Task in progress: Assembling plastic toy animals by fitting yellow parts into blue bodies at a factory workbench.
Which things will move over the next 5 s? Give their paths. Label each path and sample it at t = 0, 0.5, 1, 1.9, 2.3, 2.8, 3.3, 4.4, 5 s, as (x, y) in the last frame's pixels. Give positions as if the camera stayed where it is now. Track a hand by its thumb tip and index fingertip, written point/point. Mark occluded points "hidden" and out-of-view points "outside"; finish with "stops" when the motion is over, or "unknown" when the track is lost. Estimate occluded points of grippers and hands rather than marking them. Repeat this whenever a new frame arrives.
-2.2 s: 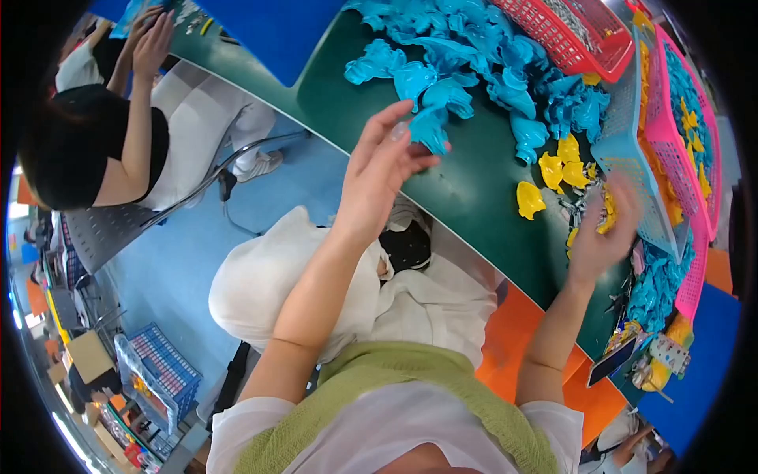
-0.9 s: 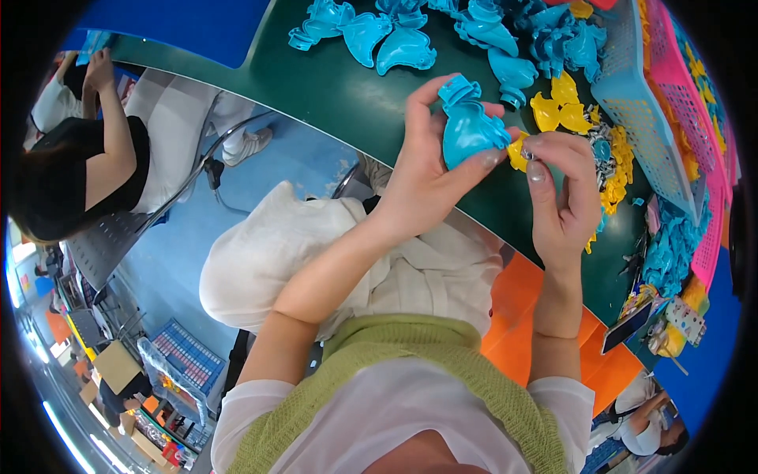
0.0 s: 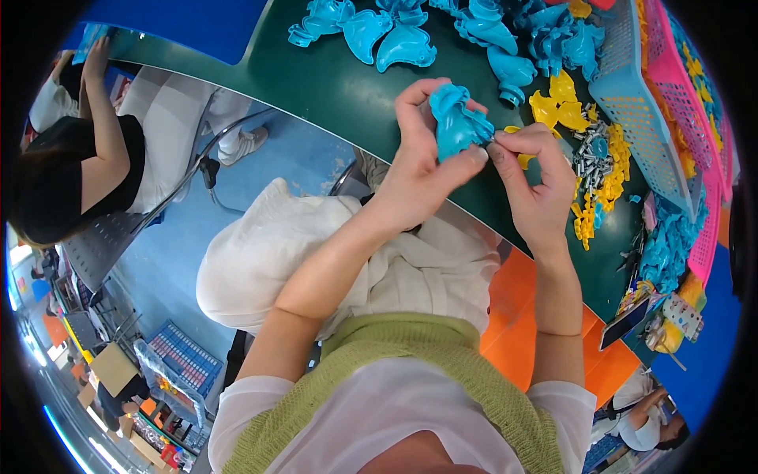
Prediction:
blue toy body half: (457, 122) (454, 125) (452, 128) (467, 123) (478, 136) (489, 149) (488, 153) (488, 160) (481, 160)
small metal spring pin: (491, 141) (484, 147) (488, 147) (480, 81) (496, 97) (511, 114) (513, 117) hidden hidden
yellow belly shell: (518, 145) (518, 145) (518, 145) (518, 145) (556, 137) (542, 136) (538, 136) (518, 145) (512, 145)
left hand: (482, 160)/(445, 84) (421, 98)/(445, 81) (412, 100)/(466, 94) (489, 148)/(447, 80) (489, 166)/(470, 90) (499, 182)/(491, 104) (496, 183)/(494, 106) (490, 174)/(494, 114) (483, 172)/(491, 119)
right hand: (496, 151)/(502, 142) (487, 153)/(497, 151) (484, 159)/(500, 158) (571, 137)/(577, 121) (549, 137)/(552, 119) (546, 138)/(561, 118) (531, 136)/(537, 122) (514, 146)/(523, 140) (512, 145)/(517, 136)

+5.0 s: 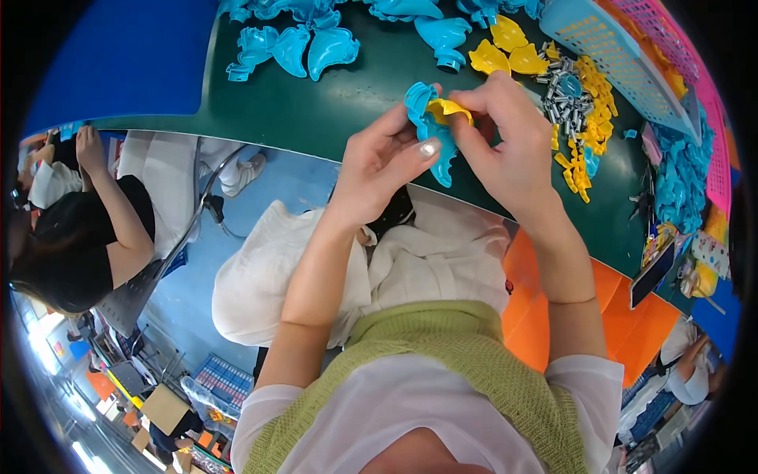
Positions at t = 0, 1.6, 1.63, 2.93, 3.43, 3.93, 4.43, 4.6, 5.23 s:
blue toy body half: (432, 135) (429, 111) (429, 111) (444, 119) (446, 122) (445, 121) (447, 127) (442, 132) (441, 136)
small metal spring pin: hidden (418, 66) (419, 65) (439, 73) (445, 78) (442, 78) (448, 81) (448, 81) (452, 85)
yellow belly shell: (449, 110) (394, 103) (394, 103) (410, 108) (416, 113) (413, 111) (418, 112) (421, 113) (430, 116)
yellow ridged spine strip: hidden hidden hidden hidden hidden (518, 97) (480, 92) (461, 101) (460, 106)
yellow belly shell: (528, 60) (528, 60) (528, 60) (507, 73) (510, 76) (501, 83) (497, 76) stops
left hand: (435, 147)/(434, 91) (447, 142)/(392, 67) (447, 141)/(393, 67) (455, 147)/(416, 71) (456, 152)/(422, 76) (454, 152)/(417, 75) (458, 153)/(425, 76) (455, 152)/(426, 77) (454, 153)/(432, 77)
right hand: (464, 111)/(463, 100) (557, 80)/(565, 75) (558, 80)/(565, 75) (527, 78)/(523, 65) (507, 86)/(510, 55) (527, 101)/(527, 83) (490, 110)/(483, 76) (473, 120)/(465, 87) (472, 120)/(473, 99)

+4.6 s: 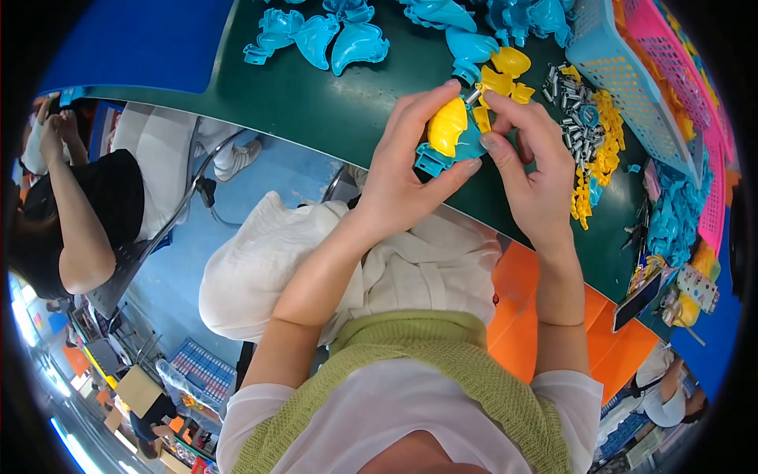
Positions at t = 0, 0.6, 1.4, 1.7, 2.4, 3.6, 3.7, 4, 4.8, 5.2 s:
yellow belly shell: (447, 127) (452, 130) (434, 133) (432, 121) (446, 126) (441, 125) (441, 124) (446, 127) stops
yellow ridged spine strip: (482, 118) (481, 123) (479, 135) (480, 131) (489, 135) stops
blue toy body half: (470, 50) (470, 50) (470, 50) (470, 50) (470, 50) (470, 50) (470, 50) (470, 50) (482, 54) (504, 89)
yellow belly shell: (521, 94) (521, 94) (521, 94) (521, 94) (521, 94) (521, 94) (521, 94) (521, 94) (521, 94) (528, 126)
right hand: (491, 139)/(489, 106) (490, 138)/(495, 118) (497, 151)/(501, 127) (603, 120)/(604, 109) (582, 127)/(576, 107) (617, 109)/(626, 93) (618, 109)/(625, 95) (554, 108)/(563, 81) (500, 113)/(502, 64) (509, 120)/(514, 72)

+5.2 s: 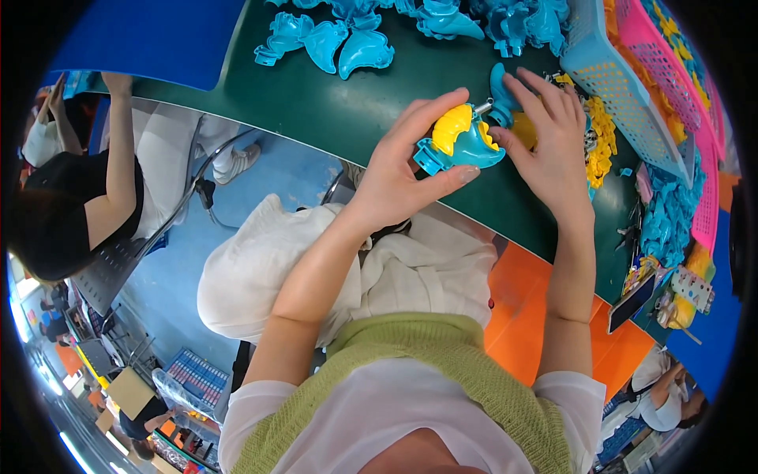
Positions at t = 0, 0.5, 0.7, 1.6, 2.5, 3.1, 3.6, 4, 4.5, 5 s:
blue toy body half: (468, 148) (430, 145) (449, 117) (460, 137) (468, 121) (463, 127) (451, 125) (454, 126) stops
small metal spring pin: (483, 108) (469, 87) (450, 74) (485, 133) (450, 88) (448, 88) (438, 84) (440, 87) stops
yellow belly shell: (450, 128) (434, 124) (433, 114) (463, 154) (447, 128) (438, 127) (428, 122) (431, 124) stops
yellow ridged spine strip: (488, 136) hidden hidden (483, 123) (472, 98) (470, 105) (460, 100) (461, 104) stops
blue toy body half: (502, 95) (470, 120) (471, 108) (489, 123) (502, 96) (473, 80) stops
yellow belly shell: (525, 130) hidden hidden hidden (541, 149) stops
left hand: (473, 176)/(465, 97) (469, 166)/(443, 84) (442, 142)/(430, 74) (468, 175)/(466, 117) (447, 144)/(434, 89) (435, 136)/(429, 92) (424, 129)/(420, 89) (428, 133)/(424, 91) (431, 137)/(423, 92) unknown
right hand: (507, 126)/(512, 79) (503, 167)/(501, 99) (500, 158)/(487, 97) (509, 147)/(499, 96) (513, 127)/(548, 68) (666, 221)/(678, 213) (651, 216)/(673, 211) (643, 213)/(665, 202) (650, 215)/(668, 207) (656, 228)/(672, 209)

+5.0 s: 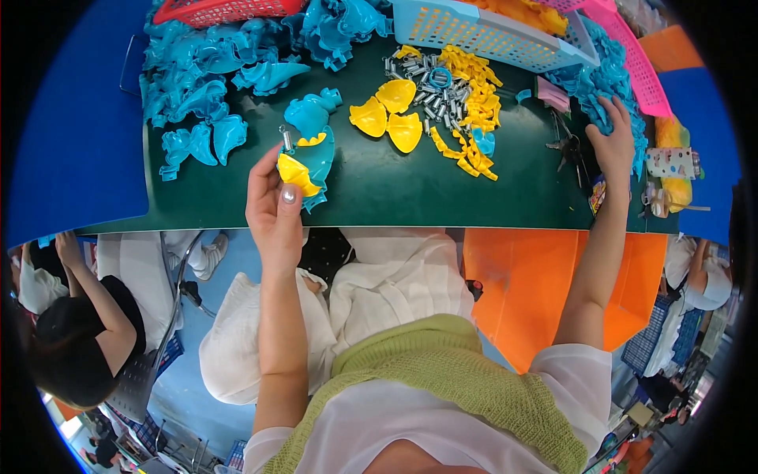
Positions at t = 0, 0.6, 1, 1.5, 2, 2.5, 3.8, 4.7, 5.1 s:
blue toy body half: (314, 162) (314, 163) (317, 161) (317, 162) (318, 163) (318, 163) (306, 167) (309, 180) (300, 176)
small metal spring pin: (286, 139) (287, 139) (289, 139) (290, 141) (292, 140) (291, 140) (282, 136) (320, 158) (297, 158)
yellow belly shell: (294, 174) (295, 175) (298, 176) (299, 176) (299, 176) (299, 176) (291, 173) (323, 190) (312, 185)
blue toy body half: hidden hidden (522, 118) (505, 100) (512, 105) (506, 120) (323, 137) (360, 112) (333, 149)
blue toy body half: hidden hidden (506, 76) (494, 70) (476, 77) (473, 85) stops
small blue plastic shell: hidden hidden hidden hidden (491, 99) (484, 130) stops
right hand: (594, 127)/(600, 99) (606, 123)/(627, 98) (523, 131)/(511, 97) (515, 116)/(492, 79) (498, 111)/(493, 67) (496, 80)/(494, 63) (358, 150)/(340, 141) (377, 126)/(363, 82) (361, 167)/(340, 126)

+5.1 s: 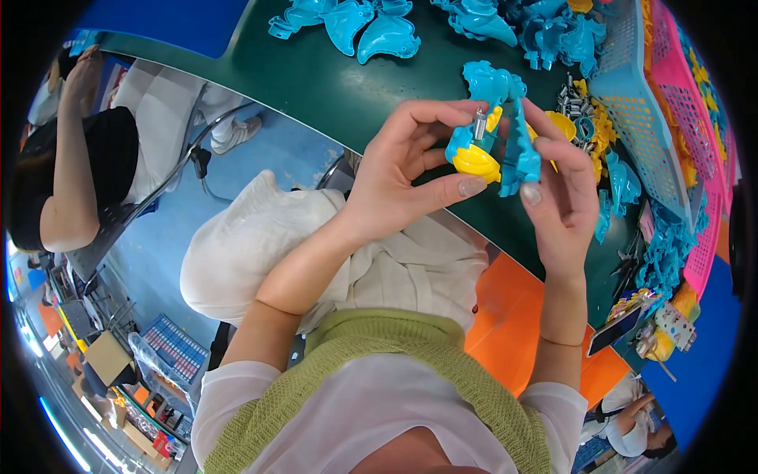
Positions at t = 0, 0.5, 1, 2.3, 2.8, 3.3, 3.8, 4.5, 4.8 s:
blue toy body half: (469, 145) (475, 156) (475, 158) (494, 170) (491, 173) (486, 181) (493, 160) (489, 146) (476, 158)
small metal spring pin: (480, 126) (504, 144) (510, 149) (481, 182) (476, 191) (499, 191) (466, 179) (433, 154) hidden
yellow belly shell: (476, 164) (482, 177) (482, 180) (459, 176) (453, 184) (464, 187) (449, 173) hidden hidden
yellow ridged spine strip: (494, 118) (499, 125) (500, 128) (512, 175) (506, 184) (506, 179) (506, 173) (473, 150) hidden
blue toy body half: (519, 148) (524, 157) (518, 163) (494, 191) (496, 193) (482, 201) (492, 189) (493, 175) (476, 184)
left hand: (475, 188)/(465, 120) (480, 208)/(477, 134) (480, 205)/(482, 140) (485, 220)/(493, 145) (473, 211)/(492, 160) (478, 216)/(494, 152) (485, 220)/(484, 141) (476, 201)/(475, 115) (468, 208)/(476, 127)
right hand: (531, 186)/(540, 136) (528, 193)/(531, 128) (513, 195)/(515, 133) (508, 197)/(522, 151) (500, 202)/(518, 172) (485, 212)/(498, 177) (535, 201)/(542, 136) (498, 199)/(510, 130) (490, 219)/(510, 143)

